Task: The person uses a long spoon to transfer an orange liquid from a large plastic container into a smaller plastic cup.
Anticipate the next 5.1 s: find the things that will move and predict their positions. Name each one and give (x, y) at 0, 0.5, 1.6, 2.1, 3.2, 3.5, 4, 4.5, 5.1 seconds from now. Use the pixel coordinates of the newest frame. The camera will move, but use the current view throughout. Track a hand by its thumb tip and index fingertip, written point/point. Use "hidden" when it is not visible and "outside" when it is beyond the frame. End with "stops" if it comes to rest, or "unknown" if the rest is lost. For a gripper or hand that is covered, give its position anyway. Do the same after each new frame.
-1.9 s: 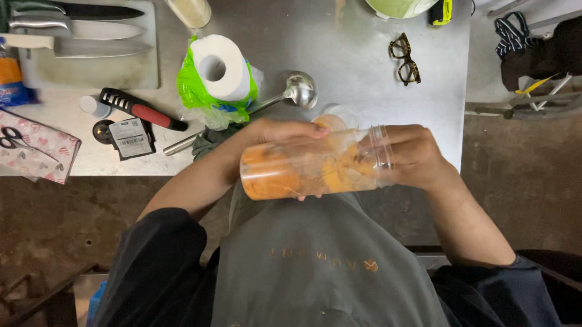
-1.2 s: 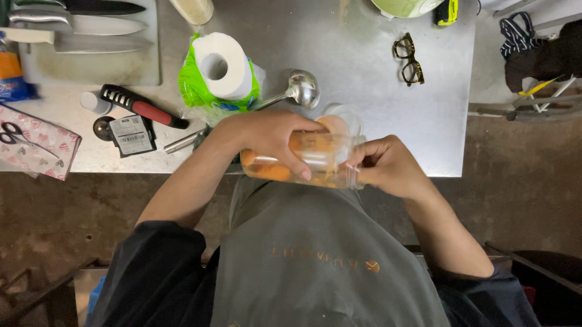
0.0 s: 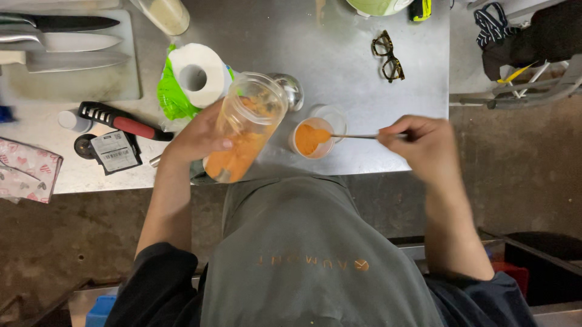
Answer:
large clear plastic jar with orange contents: (246, 128) (268, 143) (285, 158) (296, 147) (252, 125) (268, 140) (296, 156) (291, 157) (285, 141)
long thin metal spoon: (355, 136) (409, 115) hidden (329, 149) (323, 141) (399, 111) hidden hidden (332, 142)
left hand: (232, 146)/(245, 102) (244, 129)/(277, 130) (289, 174)/(306, 141) (279, 179)/(294, 122) (237, 143)/(251, 99) (245, 125)/(272, 126) (292, 128)/(314, 167) (299, 164)/(314, 139) (271, 170)/(291, 113)
right hand: (381, 136)/(383, 132) (445, 138)/(455, 138) (333, 173)/(332, 167) (348, 145)/(347, 143) (336, 160)/(338, 158) (458, 121)/(452, 124) (341, 145)/(339, 137) (331, 163)/(343, 164) (355, 139)/(348, 135)

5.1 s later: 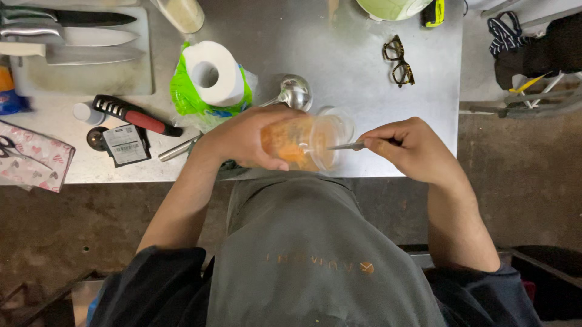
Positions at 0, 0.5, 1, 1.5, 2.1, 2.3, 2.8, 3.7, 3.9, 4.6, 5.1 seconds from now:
large clear plastic jar with orange contents: (300, 143) (294, 140) (285, 156) (292, 154) (294, 166) (298, 167) (301, 168) (304, 164) (304, 167) (294, 175) (290, 171)
long thin metal spoon: (346, 146) (350, 135) (346, 140) (320, 149) hidden hidden hidden hidden hidden hidden hidden
left hand: (285, 171)/(307, 115) (278, 167)/(294, 111) (279, 162)/(301, 125) (300, 145)/(311, 134) (301, 151)/(308, 148) (307, 155)/(310, 152) (311, 151)/(313, 159) (306, 160)/(321, 149) (309, 166)/(326, 147) (305, 169)/(308, 168) (292, 179)/(311, 151)
right hand: (369, 144)/(362, 140) (391, 132)/(385, 127) (377, 137)/(372, 135) (361, 157)/(352, 143) (346, 172)/(343, 169) (348, 177)/(349, 171) (354, 178)/(349, 170) (347, 168)/(325, 158) (352, 169)/(335, 158) (345, 184)/(341, 180) (345, 170)/(333, 165)

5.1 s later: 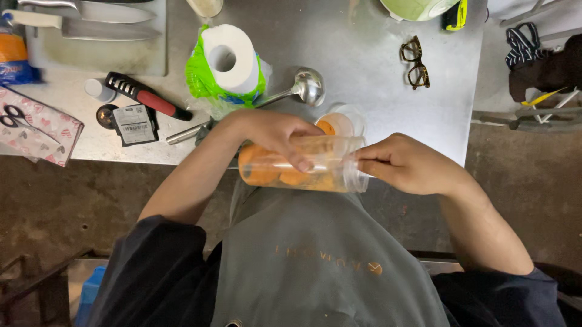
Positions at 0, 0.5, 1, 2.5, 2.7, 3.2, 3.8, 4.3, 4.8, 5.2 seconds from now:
large clear plastic jar with orange contents: (303, 164) (282, 150) (258, 139) (321, 146) (327, 125) (338, 113) (345, 140) (328, 133) (315, 116) (319, 116)
long thin metal spoon: hidden (350, 143) (367, 135) hidden hidden (360, 122) hidden hidden hidden hidden
left hand: (306, 172)/(324, 146) (273, 169)/(299, 131) (250, 153)/(270, 114) (272, 160)/(296, 125) (282, 140)/(297, 90) (256, 82)/(289, 70) (294, 85)/(320, 115) (289, 84)/(304, 110) (259, 63)/(279, 84) (261, 62)/(281, 81)
right hand: (360, 166)/(347, 161) (382, 143)/(368, 137) (388, 140)/(380, 134) (370, 133)/(364, 122) (388, 111)/(380, 103) (413, 136)/(417, 124) (417, 158)/(370, 132) (349, 153)/(323, 138) (322, 137)/(302, 121) (347, 135)/(326, 120)

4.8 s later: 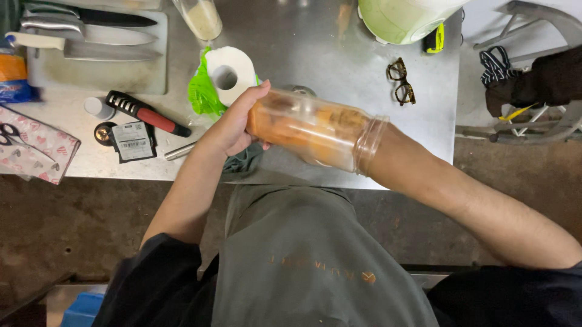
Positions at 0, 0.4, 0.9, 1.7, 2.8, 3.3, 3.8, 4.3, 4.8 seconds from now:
large clear plastic jar with orange contents: (316, 130) (319, 130) (316, 123) (322, 127) (318, 131) (316, 140) (318, 145) (322, 146) (332, 140)
long thin metal spoon: hidden hidden hidden (325, 131) (328, 128) (315, 143) (314, 147) (315, 149) (328, 141)
left hand: (265, 81)/(281, 100) (266, 80)/(283, 97) (264, 79)/(287, 100) (268, 84)/(289, 99) (269, 102)/(291, 117) (273, 100)/(294, 116) (278, 103)/(295, 127) (279, 102)/(295, 125) (283, 102)/(304, 125)
right hand: (323, 149)/(304, 134) (346, 147)/(327, 133) (349, 150)/(328, 138) (374, 144)/(351, 132) (376, 139)/(366, 133) (360, 161)/(339, 148) (332, 154)/(291, 149) (290, 147)/(277, 139) (380, 159)/(372, 147)

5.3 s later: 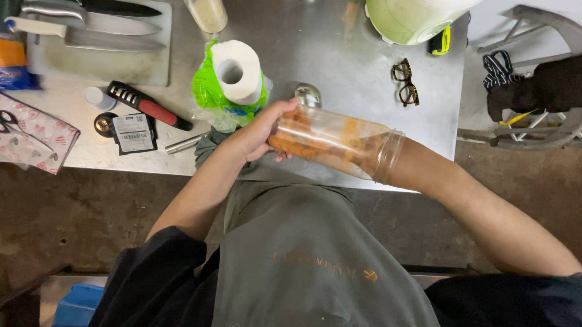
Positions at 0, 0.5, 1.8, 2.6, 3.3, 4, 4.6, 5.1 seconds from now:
large clear plastic jar with orange contents: (334, 142) (337, 139) (338, 147) (339, 144) (342, 149) (342, 148) (340, 144) (348, 155)
long thin metal spoon: (329, 142) (331, 140) (333, 147) (333, 141) (337, 146) (333, 147) (336, 146) (340, 153)
left hand: (292, 101)/(306, 127) (297, 100)/(309, 127) (295, 109)/(310, 133) (294, 105)/(310, 133) (295, 110)/(312, 137) (295, 107)/(310, 122) (292, 103)/(308, 121) (298, 118)/(315, 141)
right hand: (358, 159)/(341, 151) (379, 151)/(368, 138) (359, 160)/(333, 148) (372, 164)/(360, 154) (301, 154)/(294, 146) (341, 170)/(339, 165) (347, 174)/(350, 169) (375, 173)/(369, 156)

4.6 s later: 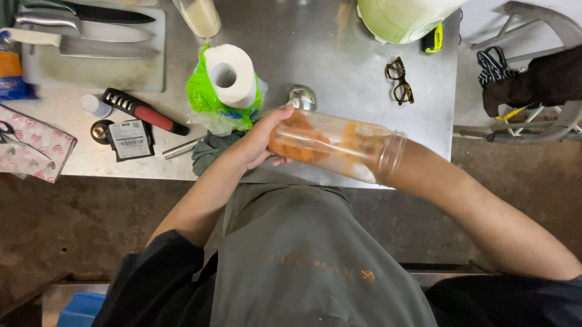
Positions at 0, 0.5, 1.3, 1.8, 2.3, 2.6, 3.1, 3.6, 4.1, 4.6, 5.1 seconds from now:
large clear plastic jar with orange contents: (336, 145) (344, 156) (314, 163) (320, 182) (324, 188) (324, 191) (327, 199) (323, 195) (326, 198) (325, 195) (323, 193)
left hand: (287, 105)/(303, 123) (293, 120)/(311, 143) (288, 184)/(319, 142) (312, 184)/(327, 167) (318, 182)/(333, 174) (316, 185)/(327, 176) (319, 194)/(327, 183) (315, 190)/(328, 180) (316, 188)/(327, 182) (318, 181)/(324, 184) (319, 180)/(323, 182)
right hand: (343, 175)/(346, 170) (371, 173)/(365, 156) (367, 170)/(343, 159) (366, 197)/(356, 190) (365, 196)/(357, 187) (363, 198)/(353, 193) (344, 203)/(334, 202) (359, 203)/(345, 199) (369, 206)/(360, 201) (345, 200)/(339, 191) (340, 199)/(331, 187)

